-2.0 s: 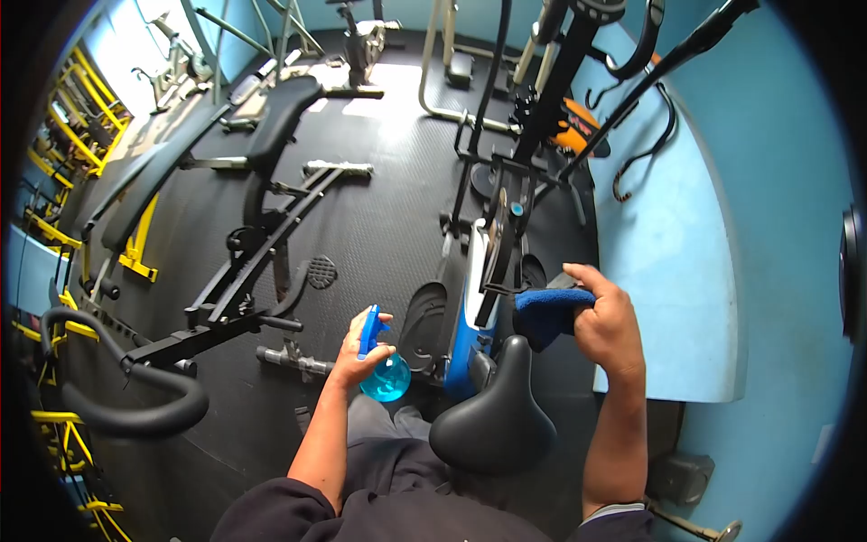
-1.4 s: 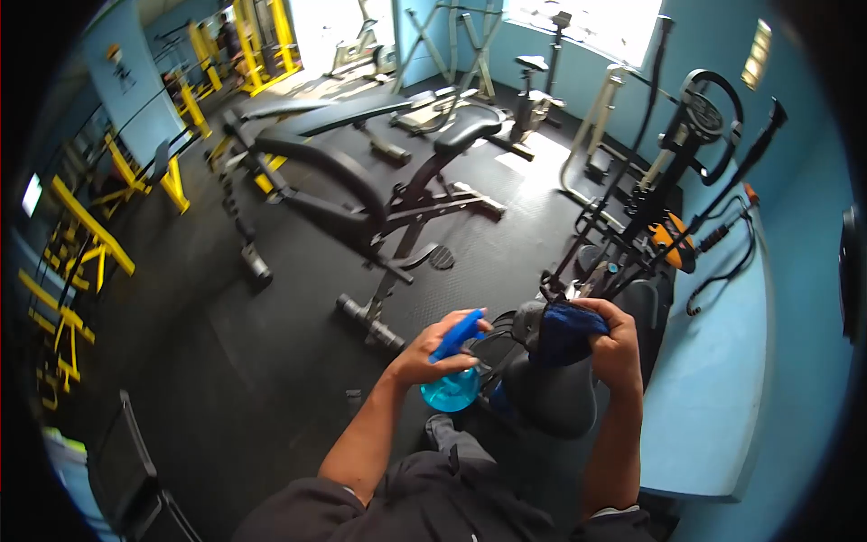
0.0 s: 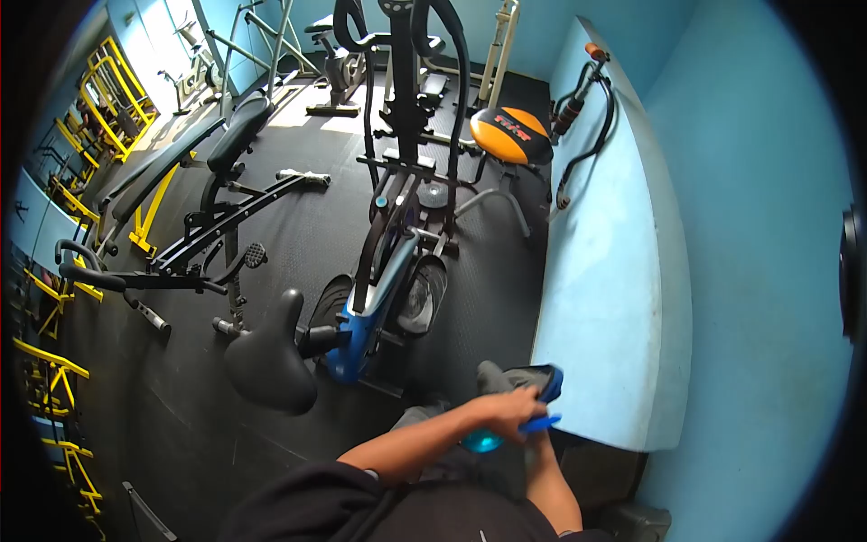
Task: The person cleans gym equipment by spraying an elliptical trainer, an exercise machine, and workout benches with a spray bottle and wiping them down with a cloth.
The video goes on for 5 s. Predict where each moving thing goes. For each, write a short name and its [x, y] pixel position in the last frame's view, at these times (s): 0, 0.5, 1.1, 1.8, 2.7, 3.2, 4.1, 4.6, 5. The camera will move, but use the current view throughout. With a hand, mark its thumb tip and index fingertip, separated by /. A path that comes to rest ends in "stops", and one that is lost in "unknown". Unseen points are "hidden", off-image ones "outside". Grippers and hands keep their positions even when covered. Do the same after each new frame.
blue spray bottle: [499, 434] [416, 385] [410, 362] [412, 355] [409, 355] [406, 357] [418, 350] [404, 356] [407, 352]
blue and gray cleaning cloth: [522, 381] [498, 328] [450, 304] [449, 297] [451, 295] [445, 295] [458, 296] [376, 324] [393, 280]
left hand: [517, 444]/[545, 417] [434, 383]/[443, 356] [413, 364]/[407, 350] [416, 355]/[411, 339] [414, 353]/[410, 339] [410, 353]/[403, 341] [421, 344]/[414, 332] [404, 349]/[392, 339] [409, 350]/[400, 340]
right hand: [528, 384]/[524, 374] [474, 340]/[471, 330] [444, 302]/[442, 302] [441, 295]/[441, 297] [441, 292]/[440, 289] [448, 291]/[441, 286] [464, 291]/[460, 288] [370, 337]/[372, 324] [395, 283]/[395, 277]

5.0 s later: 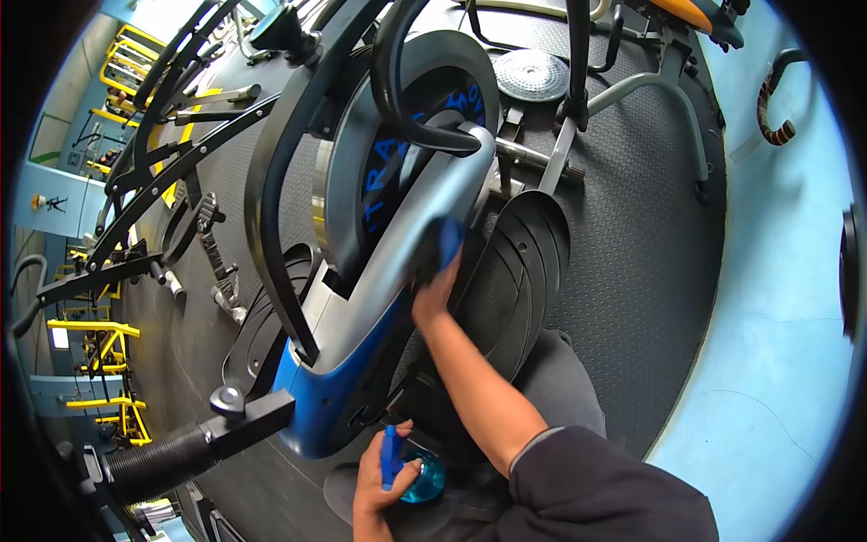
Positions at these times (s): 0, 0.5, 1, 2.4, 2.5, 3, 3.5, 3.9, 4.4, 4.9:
blue spray bottle: [412, 472] [408, 460] [408, 478] [393, 482] [389, 485] [361, 499] [368, 490] [358, 493] [340, 524] [356, 522]
blue and gray cleaning cloth: [435, 251] [453, 157] [449, 164] [450, 184] [432, 199] [376, 270] [349, 346] [388, 383] [337, 462] [396, 410]
left hand: [420, 466]/[404, 434] [421, 460]/[411, 427] [424, 476]/[419, 442] [410, 482]/[398, 451] [403, 485]/[386, 458] [372, 495]/[344, 474] [377, 488]/[354, 457] [367, 493]/[345, 466] [352, 529]/[335, 506] [366, 522]/[350, 502]
right hand: [438, 259]/[442, 241] [456, 162]/[492, 154] [473, 167]/[484, 166] [431, 191]/[436, 169] [418, 209]/[426, 181] [362, 296]/[358, 266] [347, 374]/[330, 343] [362, 391]/[384, 360] [360, 468]/[342, 459] [382, 419]/[369, 405]

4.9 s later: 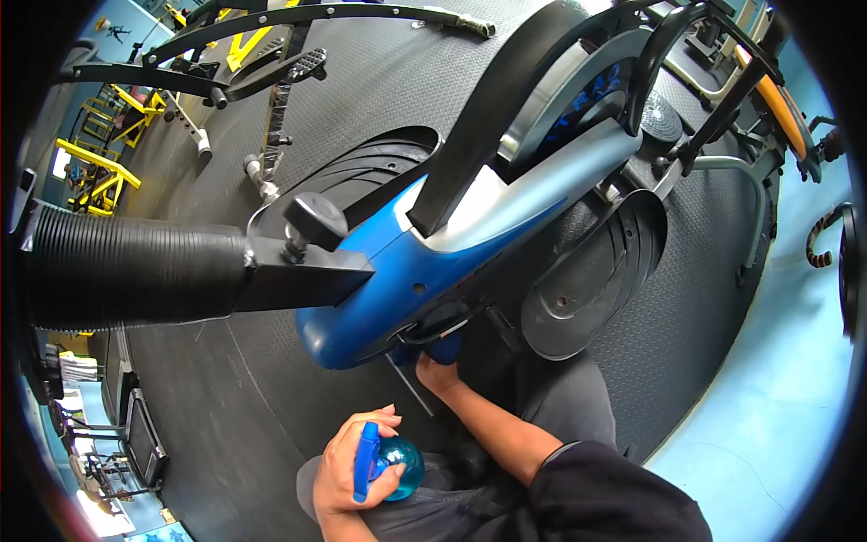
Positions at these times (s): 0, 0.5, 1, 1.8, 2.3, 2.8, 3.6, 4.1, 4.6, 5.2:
blue spray bottle: [387, 466] [401, 458] [396, 459] [465, 481] outside hidden hidden hidden hidden hidden
blue and gray cleaning cloth: [436, 347] [428, 410] [426, 326] [400, 398] [618, 528] hidden hidden hidden hidden hidden
left hand: [401, 470]/[391, 436] [412, 461]/[405, 427] [406, 461]/[393, 429] [471, 493]/[505, 455] unknown
right hand: [414, 351]/[410, 330] [427, 395]/[406, 374] [391, 341]/[405, 326] [429, 429]/[418, 418] outside unknown

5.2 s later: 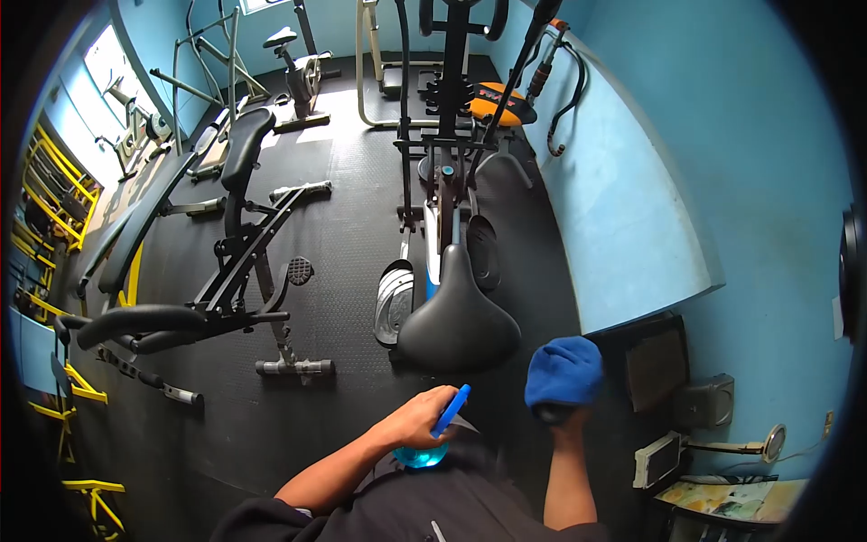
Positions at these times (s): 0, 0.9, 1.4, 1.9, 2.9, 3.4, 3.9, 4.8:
blue spray bottle: [428, 439] [394, 385] [407, 385] [401, 391] [374, 422] [393, 505] [392, 498] [489, 497]
blue and gray cleaning cloth: [562, 378] [466, 302] [461, 289] [441, 272] [444, 357] [444, 343] [426, 349] [568, 313]
left hand: [451, 432]/[460, 405] [413, 382]/[427, 343] [414, 391]/[426, 348] [415, 394]/[420, 351] [387, 415]/[380, 386] [401, 494]/[387, 470] [402, 487]/[388, 461] [491, 481]/[470, 463]
right hand: [585, 383]/[566, 361] [457, 311]/[483, 283] [452, 324]/[474, 279] [431, 270]/[440, 266] [464, 389]/[447, 376] [475, 374]/[447, 373] [450, 381]/[425, 376] [570, 311]/[558, 301]

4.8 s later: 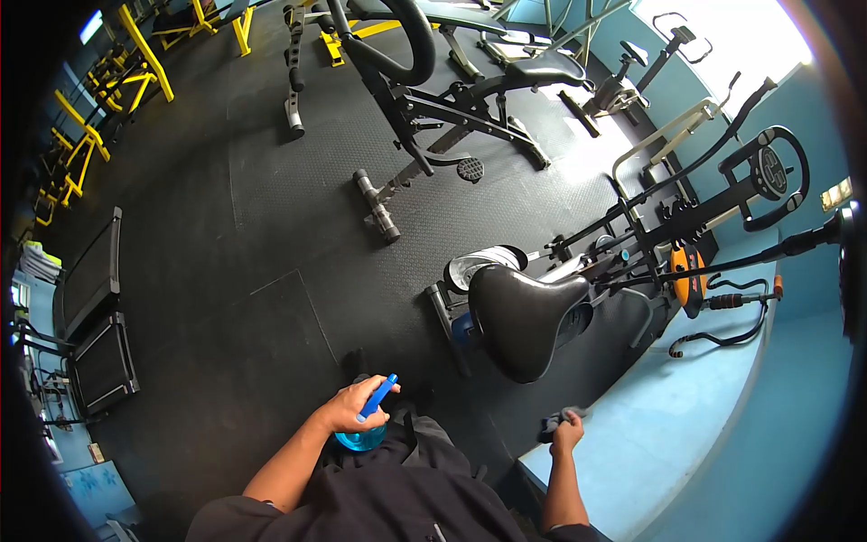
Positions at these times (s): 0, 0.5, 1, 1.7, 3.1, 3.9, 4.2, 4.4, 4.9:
blue spray bottle: [364, 424] [335, 407] [243, 325] [220, 219] [213, 50] outside outside outside [379, 13]
blue and gray cleaning cloth: [558, 425] [468, 333] [354, 387] [279, 215] [246, 37] outside [295, 21] [320, 31] [366, 24]
left hand: [385, 418]/[396, 390] [354, 406]/[364, 376] [258, 329]/[273, 302] [235, 216]/[251, 200] [217, 49]/[232, 40] outside outside outside [377, 17]/[395, 19]
right hand: [561, 426]/[565, 410] [456, 350]/[467, 323] [364, 388]/[359, 369] [294, 217]/[294, 193] [254, 23]/[258, 28] outside [291, 15]/[293, 21] [318, 25]/[318, 30] [378, 19]/[382, 23]

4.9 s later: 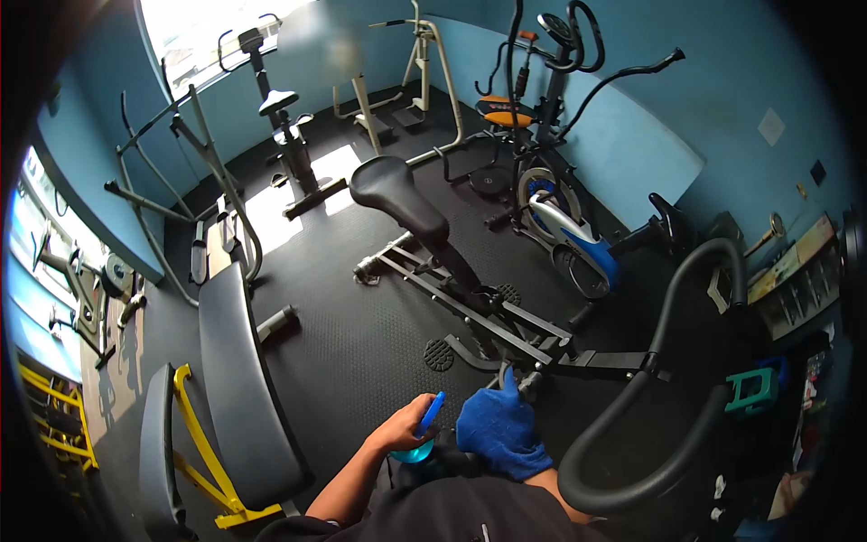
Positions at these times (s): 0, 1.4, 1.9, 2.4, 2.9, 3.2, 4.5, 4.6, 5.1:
blue spray bottle: [416, 436] [368, 203] [365, 152] [355, 138] [351, 142] [343, 135] [317, 151] [315, 151] [315, 166]
blue and gray cleaning cloth: [501, 431] [426, 203] [394, 202] [397, 178] [395, 166] [410, 186] [369, 181] [368, 186] [378, 185]
left hand: [436, 434]/[438, 400] [375, 211]/[390, 202] [370, 160]/[388, 159] [359, 147]/[376, 148] [357, 150]/[371, 151] [349, 142]/[362, 143] [321, 159]/[338, 157] [320, 159]/[334, 158] [317, 174]/[332, 173]
right hand: [464, 423]/[478, 410] [453, 206]/[452, 205] [401, 200]/[420, 201] [412, 180]/[429, 190] [392, 159]/[416, 167] [415, 174]/[414, 189] [355, 177]/[365, 167] [345, 183]/[360, 172] [361, 186]/[379, 182]

